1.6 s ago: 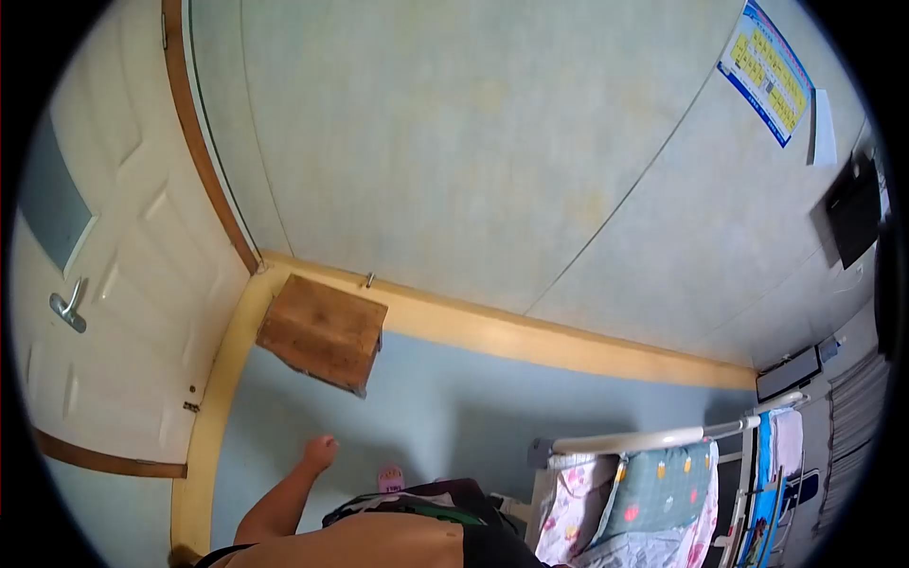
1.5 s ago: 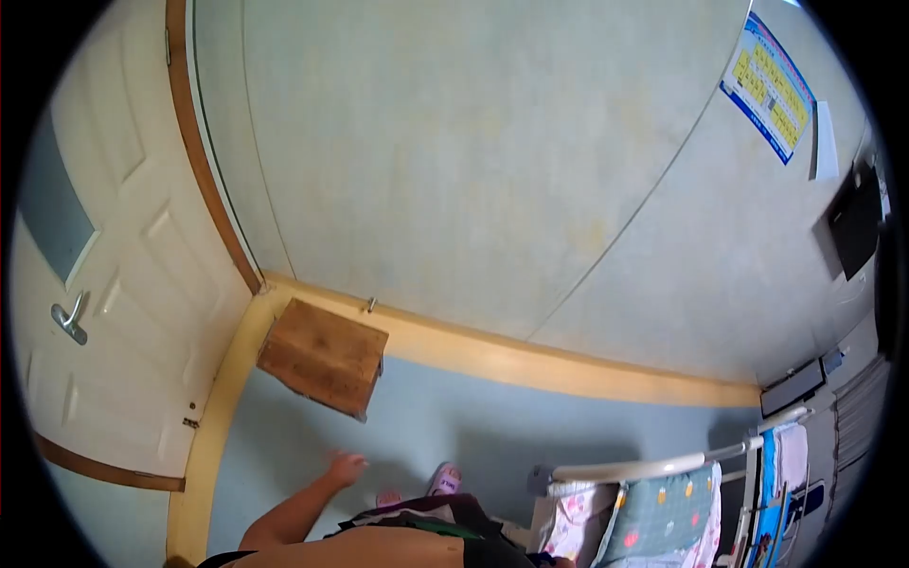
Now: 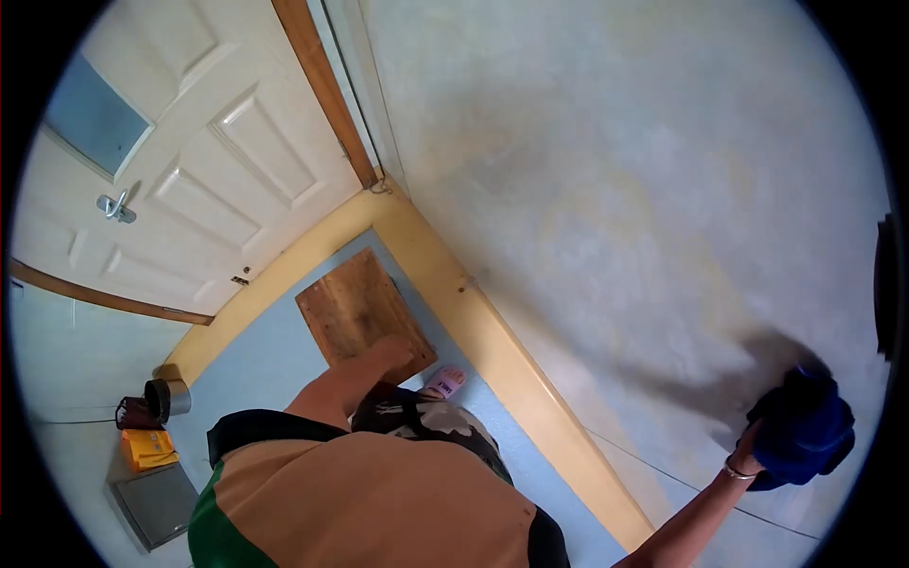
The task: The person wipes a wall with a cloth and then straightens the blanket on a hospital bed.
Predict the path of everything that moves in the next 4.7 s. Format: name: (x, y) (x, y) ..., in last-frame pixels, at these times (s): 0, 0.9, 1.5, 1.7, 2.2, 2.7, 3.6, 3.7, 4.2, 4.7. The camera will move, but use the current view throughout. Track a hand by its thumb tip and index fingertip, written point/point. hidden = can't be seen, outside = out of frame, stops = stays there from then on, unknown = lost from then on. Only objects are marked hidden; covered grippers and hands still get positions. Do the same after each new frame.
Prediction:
blue cloth: (804, 426) (760, 411) (714, 406) (693, 384) (576, 367) (511, 325) (443, 150) (445, 152) (450, 155) (512, 101)
left hand: (408, 358)/(404, 355) (425, 386)/(425, 379) (449, 359)/(449, 352) (500, 371)/(503, 363) (559, 370)/(574, 365) (496, 337)/(514, 331) (459, 160)/(461, 138) (455, 161)/(457, 140) (461, 164)/(447, 134) (509, 108)/(510, 71)
right hand: (791, 396)/(822, 394) (757, 395)/(783, 387) (731, 403)/(746, 385) (688, 382)/(710, 361) (563, 385)/(575, 378) (492, 330)/(505, 325) (499, 376)/(511, 374) (493, 358)/(507, 359) (483, 318)/(494, 325) (493, 338)/(502, 352)

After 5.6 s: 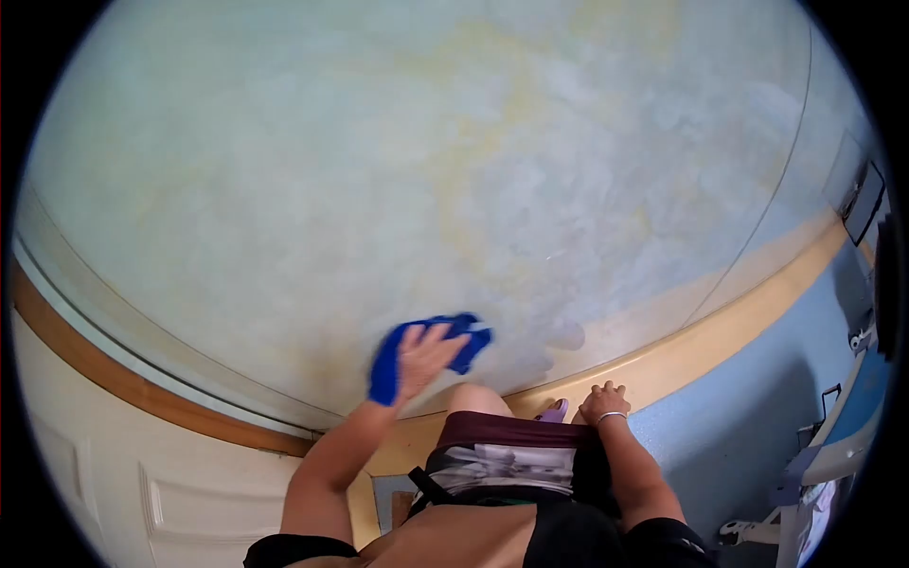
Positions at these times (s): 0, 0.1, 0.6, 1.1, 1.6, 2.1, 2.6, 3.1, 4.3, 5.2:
blue cloth: (423, 349) (355, 342) (210, 43) (575, 134) (430, 341) (153, 54) (368, 224) (511, 334) (456, 295) (209, 349)
left hand: (442, 352)/(458, 337) (367, 336)/(378, 319) (207, 27)/outside (673, 78)/(663, 63) (448, 338)/(476, 326) (159, 5)/(142, 2) unknown
right hand: (585, 408)/(596, 391) (588, 409)/(599, 388) (592, 392)/(602, 386) stops

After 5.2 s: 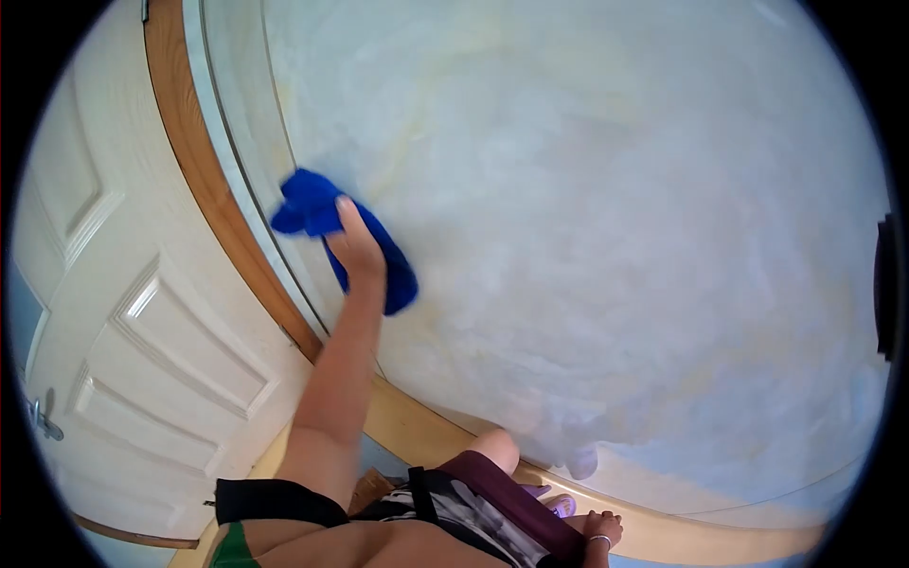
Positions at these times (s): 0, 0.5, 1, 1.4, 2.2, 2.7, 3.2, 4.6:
blue cloth: (338, 231) (672, 414) (688, 387) (385, 146) (824, 355) (688, 453) (441, 306) (576, 356)
left hand: (343, 202)/(349, 195) (699, 423)/(719, 409) (723, 405)/(749, 386) (397, 111)/(359, 79) (857, 370)/(873, 351) (723, 461)/(732, 460) (454, 269)/(445, 243) (602, 359)/(632, 338)

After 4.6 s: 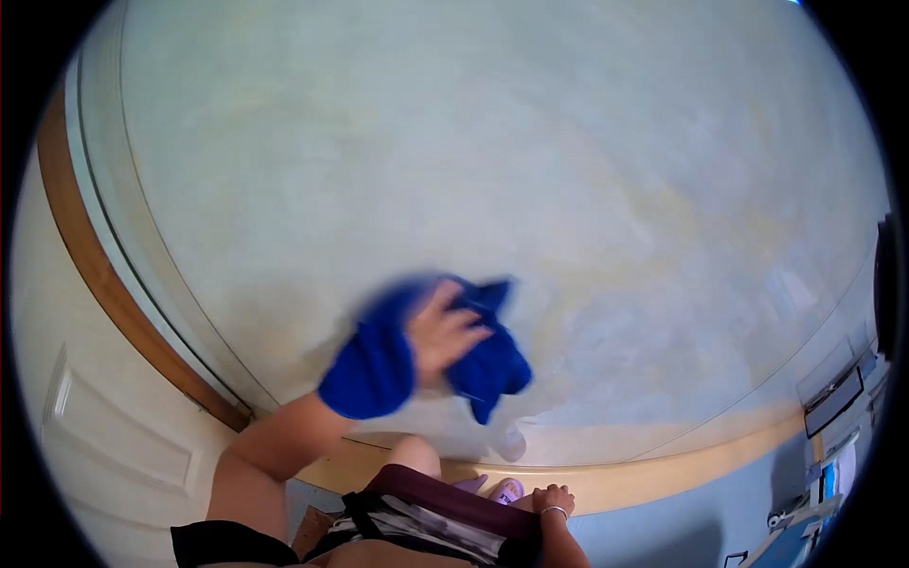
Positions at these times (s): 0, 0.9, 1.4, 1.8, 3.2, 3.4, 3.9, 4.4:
blue cloth: (426, 345) (481, 99) (670, 364) (461, 417) (508, 368) (445, 365) (282, 229) (339, 356)
left hand: (455, 342)/(478, 312) (488, 56)/outside (707, 356)/(720, 335) (483, 399)/(514, 405) (533, 374)/(544, 371) (464, 367)/(480, 366) (316, 200)/(275, 168) (363, 356)/(372, 353)
right hand: (540, 490)/(551, 492) (539, 490)/(552, 491) (539, 490)/(551, 492) (541, 491)/(551, 492) (542, 472)/(554, 471) (532, 471)/(546, 470) (513, 469)/(527, 466) (496, 480)/(510, 464)

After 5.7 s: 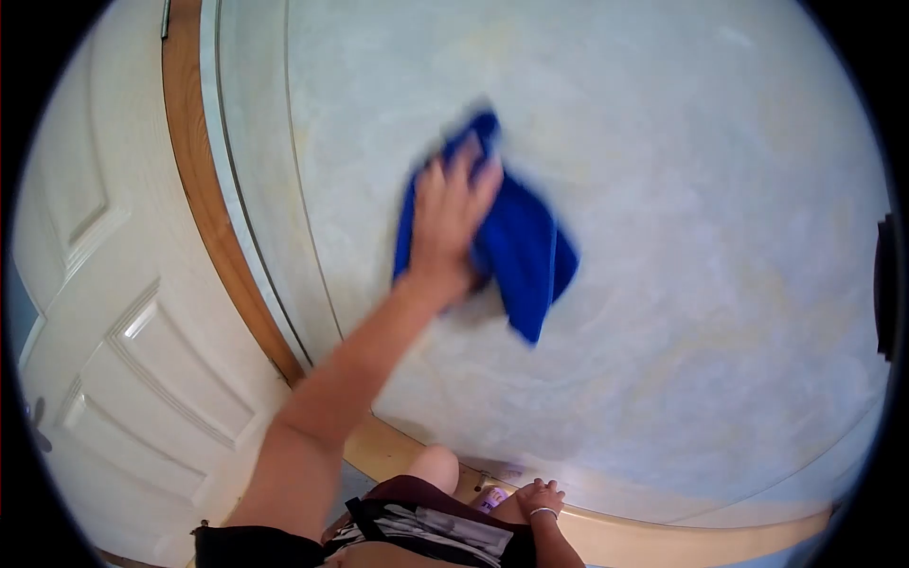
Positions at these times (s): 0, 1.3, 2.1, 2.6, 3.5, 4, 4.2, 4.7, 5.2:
blue cloth: (490, 227) (535, 73) (469, 290) (287, 203) (484, 365) (444, 290) (458, 183) (472, 393) (442, 119)
left hand: (488, 229)/(501, 175) outside (477, 290)/(503, 282) (298, 177)/(302, 169) (510, 392)/(520, 375) (451, 290)/(439, 250) (519, 215)/(494, 161) (491, 407)/(506, 405) (534, 144)/(510, 110)

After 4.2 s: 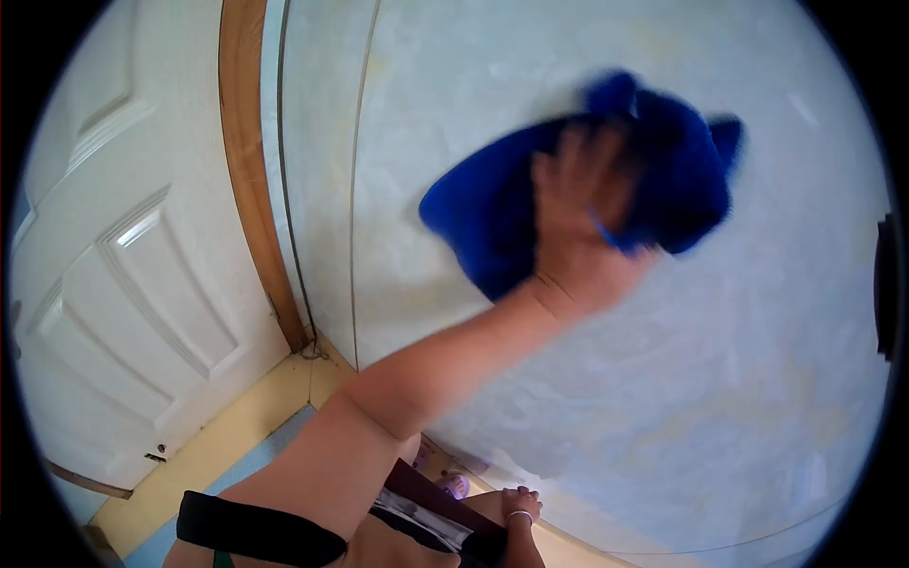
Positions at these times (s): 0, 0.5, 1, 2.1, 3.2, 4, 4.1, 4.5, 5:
blue cloth: (589, 185) (491, 393) (601, 110) (642, 338) (643, 357) (666, 148) (691, 169) (453, 80) (377, 251)
left hand: (640, 244)/(642, 180) (507, 412)/(522, 414) (690, 183)/(673, 135) (660, 353)/(695, 326) (547, 403)/(560, 338) (379, 430)/(382, 423) (373, 424)/(378, 419) (314, 399)/(325, 395) (307, 412)/(309, 403)
right hand: (505, 492)/(518, 491) (506, 496)/(519, 494) (505, 491)/(519, 491) (582, 457)/(625, 429) (614, 348)/(653, 338) (645, 53)/(693, 12) (679, 65)/(719, 35) (450, 62)/(417, 27) (358, 258)/(350, 244)

